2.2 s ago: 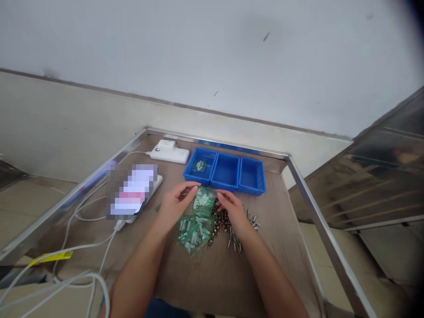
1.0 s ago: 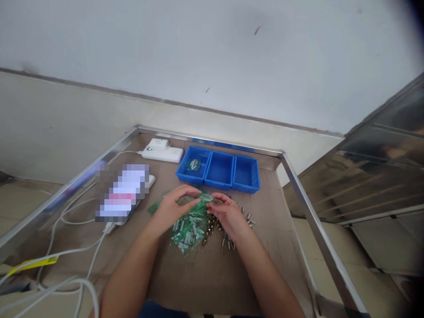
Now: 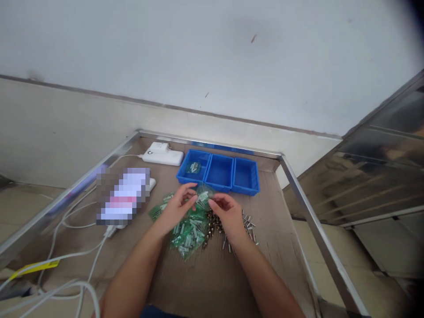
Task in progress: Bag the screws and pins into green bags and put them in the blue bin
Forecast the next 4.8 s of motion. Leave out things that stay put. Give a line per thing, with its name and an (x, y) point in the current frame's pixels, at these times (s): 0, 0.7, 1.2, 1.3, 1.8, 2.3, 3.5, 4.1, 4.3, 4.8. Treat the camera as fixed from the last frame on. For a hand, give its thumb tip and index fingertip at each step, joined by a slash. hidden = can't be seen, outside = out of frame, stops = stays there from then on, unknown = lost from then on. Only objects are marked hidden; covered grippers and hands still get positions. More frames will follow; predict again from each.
small green bag of pins: (204, 196) (211, 194) (196, 174) (195, 164) (196, 168) stops
small green bag of pins: hidden hidden hidden hidden hidden hidden (217, 188) (216, 205) (217, 204) (213, 195)
left hand: (197, 197)/(198, 186) (197, 198)/(201, 196) (194, 179)/(193, 180) (192, 169)/(190, 168) (184, 215)/(187, 207) (182, 214)/(183, 201) (211, 198)/(211, 190) (206, 200)/(210, 200) (206, 201)/(211, 196) (208, 202)/(209, 194)
right hand: (212, 202)/(213, 196) (214, 200)/(211, 208) (218, 197)/(212, 197) (219, 195)/(214, 196) (222, 194)/(218, 195) (223, 195)/(219, 196) (223, 195)/(221, 194) (216, 206)/(218, 199) (215, 207)/(216, 200) (210, 205)/(209, 201)

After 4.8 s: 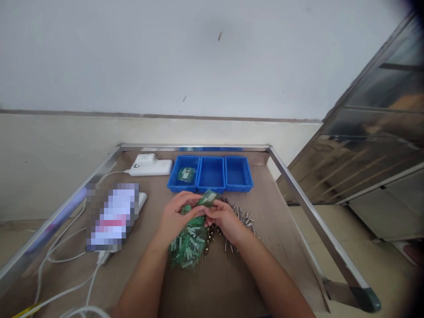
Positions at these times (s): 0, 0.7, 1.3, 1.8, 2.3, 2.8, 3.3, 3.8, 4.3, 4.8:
small green bag of pins: (207, 199) (196, 206) (189, 174) (184, 177) stops
small green bag of pins: hidden hidden hidden hidden (188, 207) (188, 198) (194, 199) (196, 198) (201, 209) (193, 196)
left hand: (202, 207)/(202, 199) (190, 199)/(195, 193) (173, 194)/(178, 191) (178, 197)/(182, 194) (184, 210)/(185, 199) (182, 198)/(183, 194) (189, 203)/(191, 200) (190, 204)/(192, 193) (192, 205)/(193, 199) (190, 202)/(191, 205)
right hand: (204, 210)/(202, 206) (207, 210)/(202, 207) (194, 186)/(195, 185) (193, 211)/(191, 207) (197, 209)/(196, 202) (196, 205)/(197, 201) (204, 199)/(199, 199) (203, 197)/(205, 194) (198, 206)/(198, 205) (198, 200)/(199, 193)

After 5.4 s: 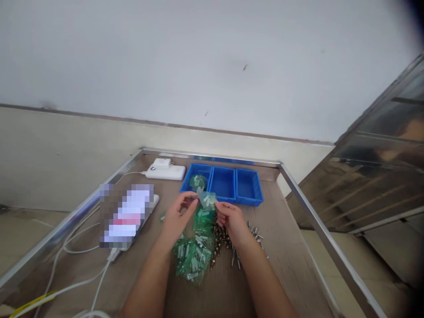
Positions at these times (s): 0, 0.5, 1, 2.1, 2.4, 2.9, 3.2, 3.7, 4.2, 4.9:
small green bag of pins: (207, 201) (208, 202) (201, 196) (199, 182) stops
small green bag of pins: hidden hidden hidden (203, 219) (209, 206) (201, 210) (208, 209) (207, 208) (202, 204) (203, 212)
left hand: (198, 203)/(199, 198) (201, 205)/(200, 203) (194, 199)/(192, 197) (197, 208)/(199, 206) (197, 205)/(199, 201) (194, 209)/(199, 208) (199, 210)/(205, 209) (197, 207)/(204, 203) (196, 206)/(196, 209) (193, 209)/(201, 200)
right hand: (218, 203)/(218, 210) (219, 202)/(210, 213) (212, 207)/(207, 212) (211, 220)/(207, 212) (212, 209)/(210, 210) (210, 212)/(207, 208) (211, 211)/(211, 205) (215, 205)/(218, 203) (212, 207)/(209, 205) (216, 208)/(218, 212)

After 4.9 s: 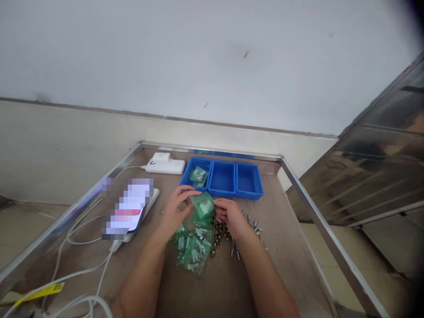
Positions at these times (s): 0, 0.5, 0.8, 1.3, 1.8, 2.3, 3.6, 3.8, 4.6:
small green bag of pins: (203, 205) (200, 190) (184, 175) (199, 175) stops
small green bag of pins: hidden (203, 217) (203, 217) (203, 216) (204, 214) (206, 211) (204, 199) (206, 200) (207, 200)
left hand: (192, 203)/(200, 194) (194, 197)/(193, 202) (181, 184)/(179, 185) (187, 194)/(188, 190) (193, 199)/(196, 196) (194, 200)/(196, 198) (203, 206)/(204, 208) (204, 206)/(208, 207) (206, 207)/(211, 200)
right hand: (215, 201)/(217, 206) (220, 192)/(211, 201) (220, 194)/(214, 199) (202, 226)/(204, 209) (207, 221)/(208, 209) (212, 215)/(209, 209) (212, 203)/(212, 201) (211, 202)/(211, 203) (210, 203)/(209, 205)

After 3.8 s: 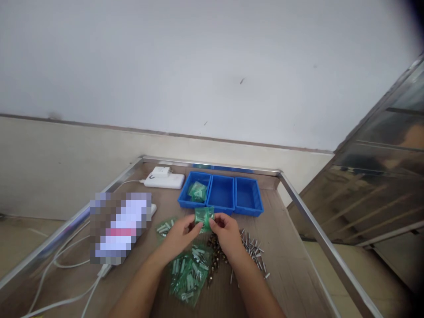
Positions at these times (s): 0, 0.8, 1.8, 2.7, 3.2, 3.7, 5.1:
small green bag of pins: (204, 218) (205, 218) (207, 218) (208, 211) (209, 223) (202, 217) (205, 190)
left hand: (202, 224)/(206, 225) (205, 226)/(210, 218) (204, 226)/(209, 220) (198, 220)/(202, 209) (200, 223)/(203, 209) (193, 214)/(193, 210) (178, 206)/(183, 203)
right hand: (210, 220)/(209, 221) (209, 221)/(208, 223) (209, 223)/(208, 221) (211, 218)/(211, 211) (209, 230)/(203, 225) (211, 213)/(205, 228) (210, 196)/(207, 204)

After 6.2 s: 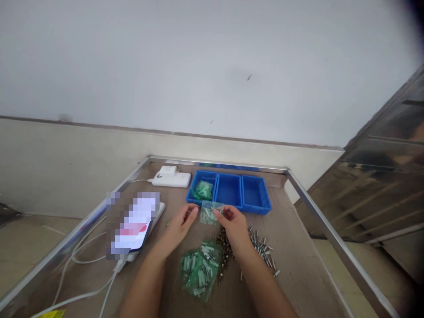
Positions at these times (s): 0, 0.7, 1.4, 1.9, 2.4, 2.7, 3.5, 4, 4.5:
left hand: (197, 211)/(200, 210) (202, 217)/(206, 212) (203, 216)/(204, 213) (214, 224)/(214, 217) (205, 214)/(202, 200) (203, 213)/(199, 200) (201, 214)/(201, 214) (200, 216)/(203, 214) (198, 213)/(203, 202)
right hand: (215, 213)/(217, 212) (215, 216)/(216, 209) (220, 211)/(215, 213) (214, 215)/(214, 223) (218, 213)/(216, 205) (219, 222)/(212, 207) (215, 213)/(219, 223) (213, 220)/(210, 209) (217, 213)/(215, 225)

